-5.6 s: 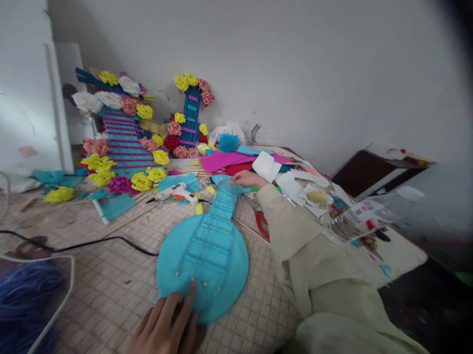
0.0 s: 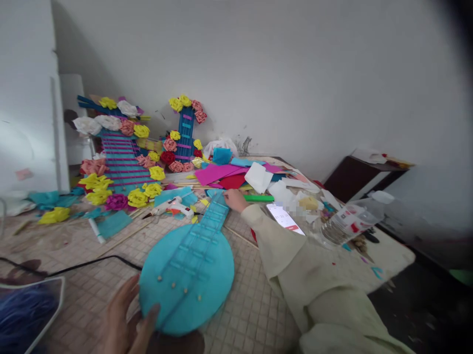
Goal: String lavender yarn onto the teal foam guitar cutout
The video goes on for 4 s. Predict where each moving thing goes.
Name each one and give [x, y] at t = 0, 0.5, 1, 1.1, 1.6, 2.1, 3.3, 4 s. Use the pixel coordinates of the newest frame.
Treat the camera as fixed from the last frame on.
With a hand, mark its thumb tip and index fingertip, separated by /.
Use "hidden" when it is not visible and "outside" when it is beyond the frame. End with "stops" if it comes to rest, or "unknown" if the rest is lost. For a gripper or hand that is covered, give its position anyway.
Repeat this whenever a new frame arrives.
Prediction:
teal foam guitar cutout: [191, 264] [228, 290] [230, 291] [231, 291] [227, 285] [228, 284] hidden [228, 292]
right hand: [222, 200]/[223, 195] [218, 209]/[219, 203] unknown

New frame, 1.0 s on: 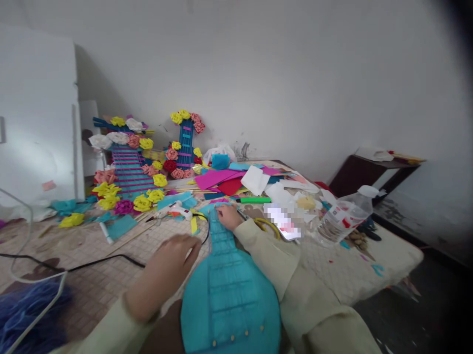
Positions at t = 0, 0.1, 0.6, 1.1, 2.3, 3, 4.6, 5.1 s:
left hand: [196, 247]/[201, 247] [213, 223]/[212, 219] [215, 216]/[216, 209] [215, 217]/[215, 210] unknown

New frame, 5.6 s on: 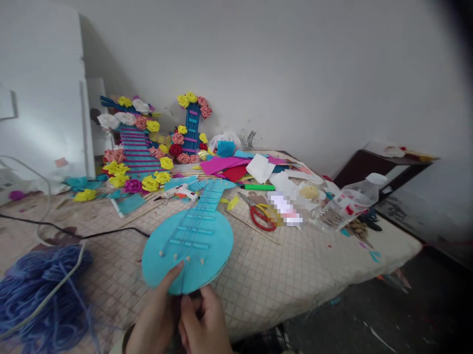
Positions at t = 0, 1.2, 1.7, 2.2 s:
left hand: [187, 271]/[191, 260] [193, 264]/[184, 242] unknown
right hand: [183, 292]/[176, 296] [220, 298]/[216, 311] [228, 290]/[223, 299] [233, 257]/[229, 259]

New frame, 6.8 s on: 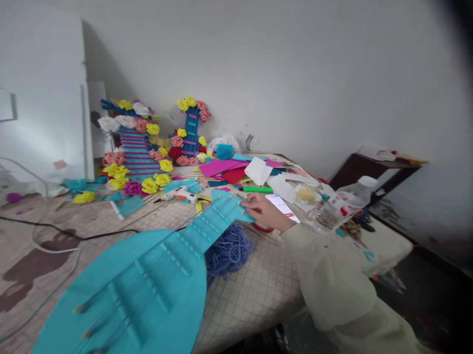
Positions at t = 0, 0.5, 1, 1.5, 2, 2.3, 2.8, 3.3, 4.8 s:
teal foam guitar cutout: hidden [165, 284] [197, 293] [194, 286] [193, 286] [193, 285] [193, 283] [198, 281] hidden
lavender yarn bundle: [229, 250] [229, 250] [229, 250] [229, 250] [229, 250] [229, 250] [229, 250] [229, 250] [257, 297]
right hand: [246, 211]/[238, 206] [240, 198]/[236, 195] [228, 195]/[223, 191] [220, 195]/[212, 191] [217, 196]/[209, 193] [217, 197]/[209, 194] [221, 196]/[213, 191] [229, 204]/[220, 203] [244, 303]/[229, 255]

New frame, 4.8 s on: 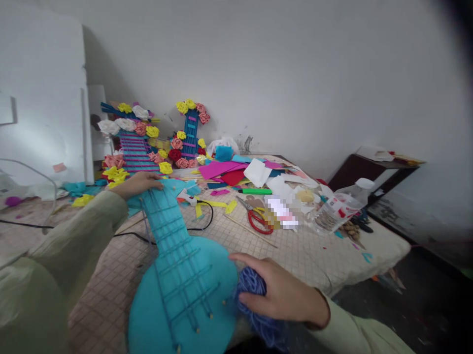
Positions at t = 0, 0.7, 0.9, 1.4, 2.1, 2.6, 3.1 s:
teal foam guitar cutout: hidden [180, 278] [177, 266] [189, 261] stops
lavender yarn bundle: [256, 300] [237, 318] [231, 301] [226, 289] [245, 251] [221, 220] [224, 208]
right hand: [244, 306]/[229, 258] [226, 334]/[218, 284] [219, 315]/[215, 270] [215, 301]/[211, 270] [240, 250]/[230, 228] [213, 224]/[208, 212] [232, 201]/[227, 193]

